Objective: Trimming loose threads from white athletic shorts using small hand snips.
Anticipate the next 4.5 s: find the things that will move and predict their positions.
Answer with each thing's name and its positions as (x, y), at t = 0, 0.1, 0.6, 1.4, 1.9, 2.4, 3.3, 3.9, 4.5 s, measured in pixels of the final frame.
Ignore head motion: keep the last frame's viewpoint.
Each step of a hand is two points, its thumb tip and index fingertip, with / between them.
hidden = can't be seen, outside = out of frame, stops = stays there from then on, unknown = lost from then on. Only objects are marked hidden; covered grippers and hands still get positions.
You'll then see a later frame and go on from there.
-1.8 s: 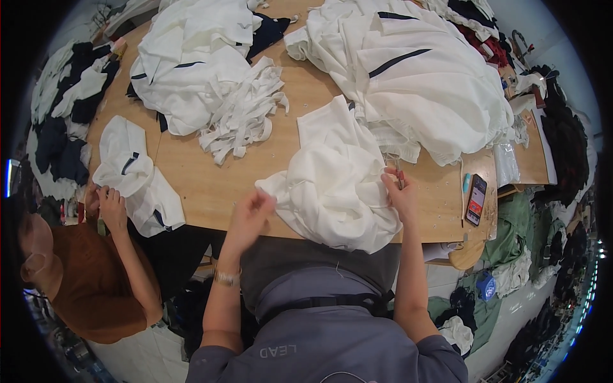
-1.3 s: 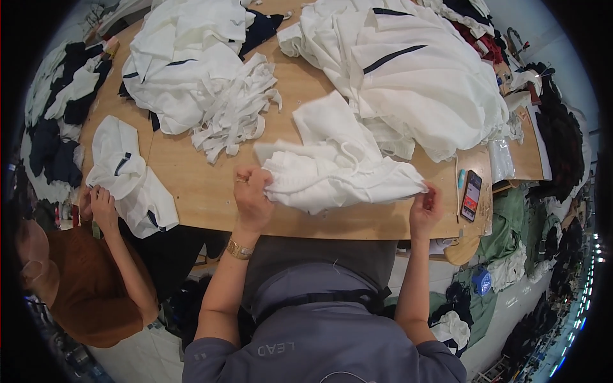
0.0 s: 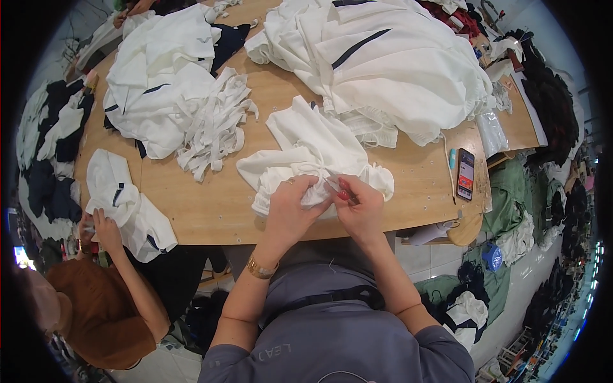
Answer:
white athletic shorts with navy stripes: (314, 161) (314, 160) (314, 161) (315, 160) (314, 161) (317, 163) (298, 102) (291, 100) (296, 183)
small red-handled thread snips: (341, 191) (342, 191) (364, 183) (345, 191) (393, 174) (371, 165) (498, 90) (499, 82) (418, 174)
left hand: (329, 200)/(315, 180) (330, 197)/(316, 175) (325, 191)/(314, 182) (330, 196)/(318, 189) (325, 194)/(310, 171) (321, 197)/(306, 163) (130, 77)/(129, 59) (146, 161)/(128, 130) (208, 184)/(202, 192)
right hand: (331, 188)/(337, 176) (333, 189)/(337, 181) (360, 192)/(360, 191) (340, 199)/(353, 198) (375, 182)/(379, 184) (358, 203)/(362, 183) (464, 92)/(490, 88) (459, 81)/(490, 74) (394, 174)/(408, 183)

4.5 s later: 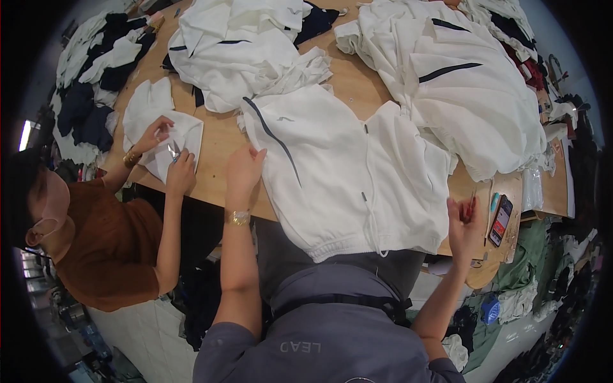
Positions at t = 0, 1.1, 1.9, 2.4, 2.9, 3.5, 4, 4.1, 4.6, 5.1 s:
white athletic shorts with navy stripes: (354, 177) (346, 178) (354, 175) (358, 172) (357, 173) (352, 176) (348, 174) (352, 174) (374, 179) (379, 179)
small red-handled thread snips: (470, 206) (367, 205) (350, 229) (350, 228) (349, 228) (381, 204) (360, 194) (358, 194) (360, 192) (354, 209)
left hand: (264, 150)/(254, 156) (318, 217)/(318, 206) unknown
right hand: (450, 199)/(459, 212) (351, 227)/(364, 229) (345, 240)/(365, 235) (346, 239)/(365, 234) (346, 239)/(366, 233) (372, 209)/(382, 214) (348, 205)/(357, 209) (341, 207)/(352, 207) (342, 203)/(350, 204) (345, 219)/(365, 216)

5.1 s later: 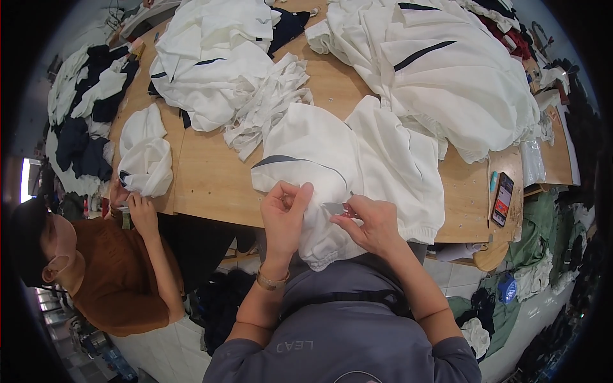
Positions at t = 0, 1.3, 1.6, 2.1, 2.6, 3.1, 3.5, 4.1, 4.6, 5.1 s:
white athletic shorts with navy stripes: (359, 177) (360, 183) (359, 183) (360, 182) (363, 180) (365, 179) (365, 179) (365, 178) (367, 182) (370, 185)
small red-handled thread snips: (340, 210) (377, 167) (400, 188) (389, 216) (363, 195) (362, 195) (361, 197) (381, 198) (399, 171) (400, 168)
left hand: (308, 186)/(302, 199) (302, 219)/(302, 217) (278, 194)/(272, 189) (332, 188)/(338, 193) (330, 191)/(342, 189) (334, 195)/(345, 190) (332, 192)/(343, 191) (326, 192)/(343, 190) (345, 203)/(330, 174) (341, 184)/(340, 179)
right hand: (333, 221)/(353, 215) (356, 173)/(368, 172) (378, 189)/(391, 191) (373, 213)/(383, 213) (353, 204)/(368, 206) (354, 204)/(370, 204) (353, 208)/(369, 206) (360, 201)/(376, 197) (373, 182)/(384, 187) (373, 180)/(388, 184)

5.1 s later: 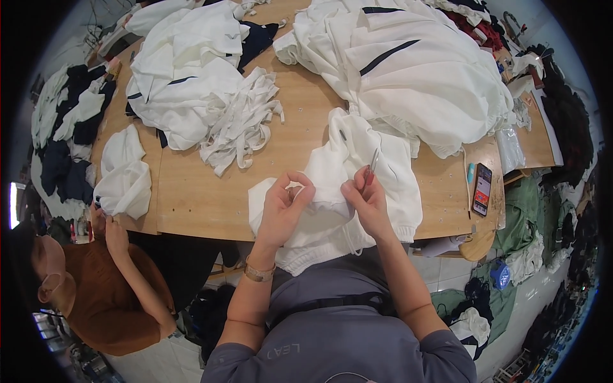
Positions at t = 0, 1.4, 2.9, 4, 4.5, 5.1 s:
small red-handled thread snips: (371, 170) (336, 205) (337, 203) (340, 202) stops
left hand: (313, 191)/(311, 187) (321, 190)/(311, 181) (318, 189)/(314, 179) (320, 187)/(316, 178) (324, 188)/(321, 179) (326, 188)/(324, 180)
right hand: (345, 185)/(360, 188) (335, 215)/(356, 205) (342, 213)/(360, 203) stops

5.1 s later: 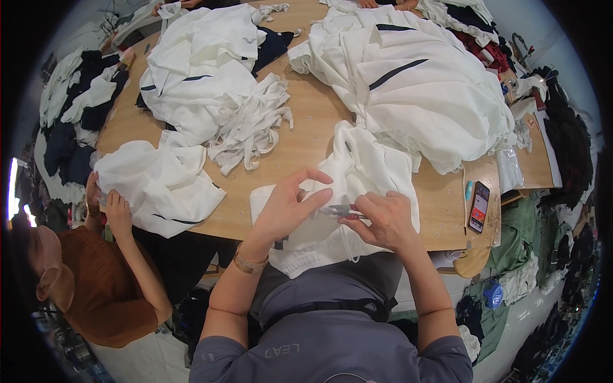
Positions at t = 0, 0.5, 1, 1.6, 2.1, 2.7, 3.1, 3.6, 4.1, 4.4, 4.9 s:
small red-handled thread snips: (345, 211) (348, 209) (354, 203) (344, 207) (356, 175) (386, 161) (365, 185) (348, 201) (348, 204) stops
left hand: (331, 194)/(328, 186) (325, 189)/(325, 182) (322, 184)/(328, 175) (324, 187)/(315, 165) (325, 185)/(324, 159) (323, 183)/(323, 187) (319, 175)/(320, 169) (322, 179)/(328, 169) (327, 183)/(333, 170) (329, 184)/(332, 170) (335, 188)/(338, 170)
right hand: (342, 221)/(363, 213) (345, 219)/(367, 211) (347, 214)/(370, 210) (339, 217)/(362, 210) (335, 194)/(347, 193) (352, 183)/(373, 182) (348, 187)/(369, 183) (343, 210)/(365, 206) (345, 212)/(370, 211) (345, 213)/(370, 211) (347, 216)/(371, 211)

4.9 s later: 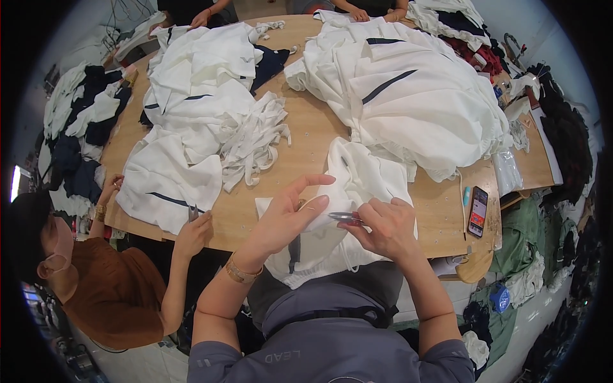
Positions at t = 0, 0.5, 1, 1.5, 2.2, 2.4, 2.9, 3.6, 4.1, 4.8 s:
white athletic shorts with navy stripes: (340, 211) (340, 211) (326, 212) (334, 213) (314, 206) (310, 203) (301, 203) (305, 202) (312, 199) (310, 199)
small red-handled thread snips: (346, 218) (346, 219) (419, 184) (412, 179) (394, 233) (406, 227) (353, 205) (370, 193) (380, 203) (391, 205)
left hand: (329, 200)/(333, 183) (329, 201)/(333, 182) (237, 175)/(228, 159) (328, 151)/(322, 144) (226, 207)/(228, 196) (248, 191)/(243, 192) (344, 254)/(337, 243) (299, 214)/(303, 216) (312, 219)/(327, 211) (305, 236)/(309, 225)
right hand: (343, 227)/(366, 221) (343, 227)/(366, 222) (404, 182)/(412, 194) (397, 183)/(411, 186) (383, 233)/(390, 233) (390, 222)/(398, 226) (332, 221)/(348, 215) (342, 202)/(357, 203) (351, 213)/(364, 214) (371, 214)/(379, 213)

